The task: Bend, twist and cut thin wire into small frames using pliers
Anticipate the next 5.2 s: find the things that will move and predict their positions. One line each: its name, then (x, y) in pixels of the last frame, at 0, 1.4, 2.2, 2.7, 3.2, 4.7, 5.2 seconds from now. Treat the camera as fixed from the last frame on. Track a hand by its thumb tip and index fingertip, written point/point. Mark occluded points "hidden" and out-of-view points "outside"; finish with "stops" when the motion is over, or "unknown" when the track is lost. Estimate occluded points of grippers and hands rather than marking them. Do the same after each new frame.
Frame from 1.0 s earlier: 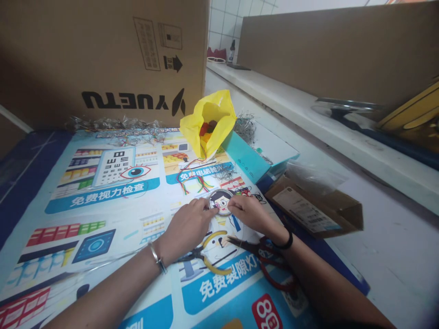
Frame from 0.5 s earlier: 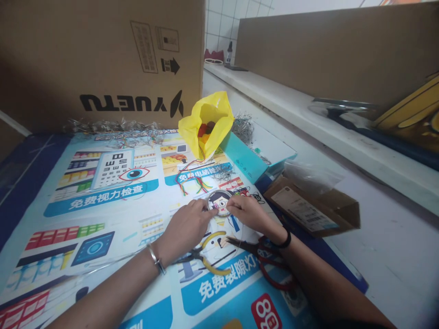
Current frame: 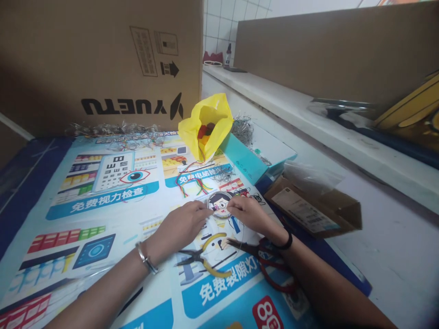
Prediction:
thin silver wire: (219, 217) (222, 207) (218, 205) stops
left hand: (205, 220)/(215, 214) (214, 209)/(217, 210) (211, 204)/(211, 210) (202, 207)/(212, 207) stops

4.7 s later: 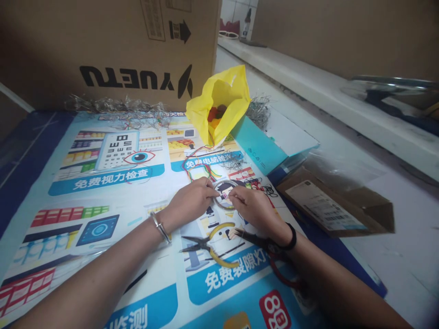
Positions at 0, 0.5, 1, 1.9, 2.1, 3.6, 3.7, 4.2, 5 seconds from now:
left hand: (209, 197)/(222, 198) (209, 197)/(222, 197) (207, 196)/(219, 199) (209, 196)/(219, 198) (208, 196)/(219, 198) (229, 196)/(231, 200) (228, 196)/(227, 201) (227, 194)/(223, 199) (208, 194)/(217, 197)

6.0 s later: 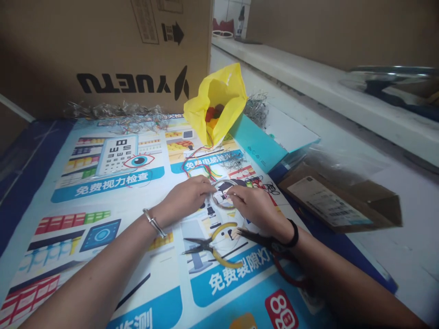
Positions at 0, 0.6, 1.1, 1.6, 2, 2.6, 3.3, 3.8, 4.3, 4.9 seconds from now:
thin silver wire: (221, 193) (221, 193) (221, 193) (221, 193) (221, 193) (222, 194) (225, 192) (228, 190) (228, 188) (228, 184)
left hand: (206, 194)/(218, 194) (205, 196)/(218, 196) (205, 196)/(218, 196) (206, 196)/(218, 196) (205, 197)/(219, 196) (208, 196)/(222, 197) (220, 194)/(224, 196) (220, 196)/(227, 195) (218, 193)/(220, 193) (222, 203)/(224, 195)
right hand: (234, 195)/(228, 196) (233, 195)/(227, 198) (232, 195)/(227, 197) (233, 195)/(227, 196) (232, 195)/(226, 197) (231, 195)/(227, 197) (232, 198)/(228, 202) (231, 201)/(228, 202) (244, 192)/(236, 190) (242, 187)/(234, 184)

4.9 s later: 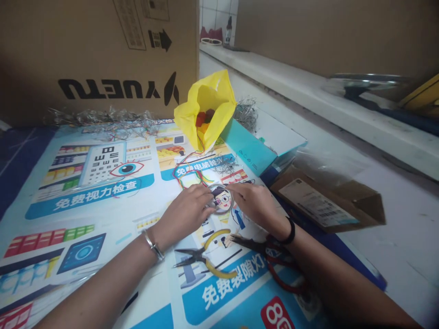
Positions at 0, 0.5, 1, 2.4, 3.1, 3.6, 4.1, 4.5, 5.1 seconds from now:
thin silver wire: (220, 189) (220, 189) (219, 189) (216, 192) (212, 199) (214, 200) (211, 201) (211, 201) (217, 197)
left hand: (214, 209)/(216, 201) (216, 212)/(216, 202) (216, 212)/(216, 203) (210, 209)/(217, 202) (201, 216)/(209, 212) (207, 212)/(211, 210) (204, 212)/(206, 212) (206, 212)/(208, 211) (211, 214)/(210, 208)
right hand: (234, 192)/(226, 190) (233, 193)/(223, 189) (230, 195)/(225, 190) (232, 201)/(223, 200) (228, 207)/(216, 206) (231, 205)/(220, 206) (227, 209)/(215, 211) unknown

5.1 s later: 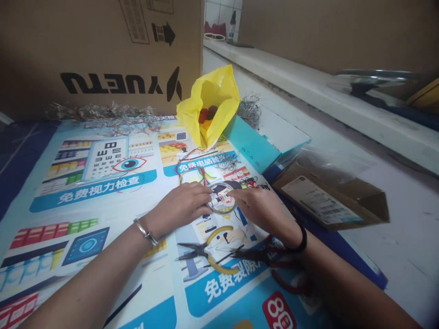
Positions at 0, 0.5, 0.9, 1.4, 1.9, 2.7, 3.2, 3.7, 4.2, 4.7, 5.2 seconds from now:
thin silver wire: (219, 193) (221, 194) (221, 194) (221, 194) (222, 194) (224, 195) (226, 194) (224, 195) (226, 196) (229, 202) (219, 197)
left hand: (213, 210)/(212, 204) (216, 210)/(218, 202) (216, 211)/(218, 201) (215, 211)/(218, 201) (216, 211)/(218, 202) (218, 212)/(224, 199) (218, 210)/(227, 199) (217, 199)/(225, 199) (219, 200)/(225, 198) (224, 204)/(228, 203) (207, 190)/(212, 190)
right hand: (239, 197)/(229, 197) (238, 199)/(227, 198) (238, 199)/(227, 198) (239, 199)/(228, 198) (239, 199)/(231, 201) (237, 197)/(227, 197) (237, 197)/(227, 197) (231, 200)/(224, 201) (231, 203)/(224, 212) (228, 211)/(227, 222) (225, 237)/(218, 218)

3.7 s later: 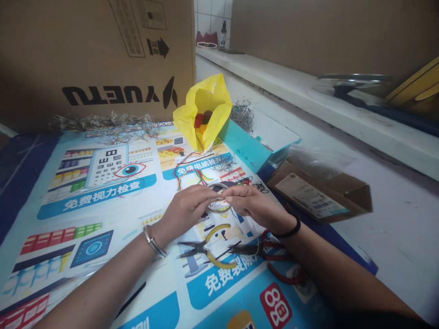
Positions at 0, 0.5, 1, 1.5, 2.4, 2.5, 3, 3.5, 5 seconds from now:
left hand: (213, 198)/(220, 198) (215, 199)/(220, 197) (219, 202)/(223, 201) (203, 190)/(207, 190) (201, 190)/(206, 190) (201, 190)/(206, 190) (205, 193)/(210, 192) (218, 200)/(222, 200) (207, 203)/(216, 203)
right hand: (226, 199)/(220, 200) (226, 201)/(220, 210) (223, 209)/(223, 219) (221, 232)/(214, 216) (223, 209)/(215, 214) (223, 207)/(215, 214) (222, 207)/(216, 211) (224, 205)/(222, 205) (233, 200)/(227, 201)

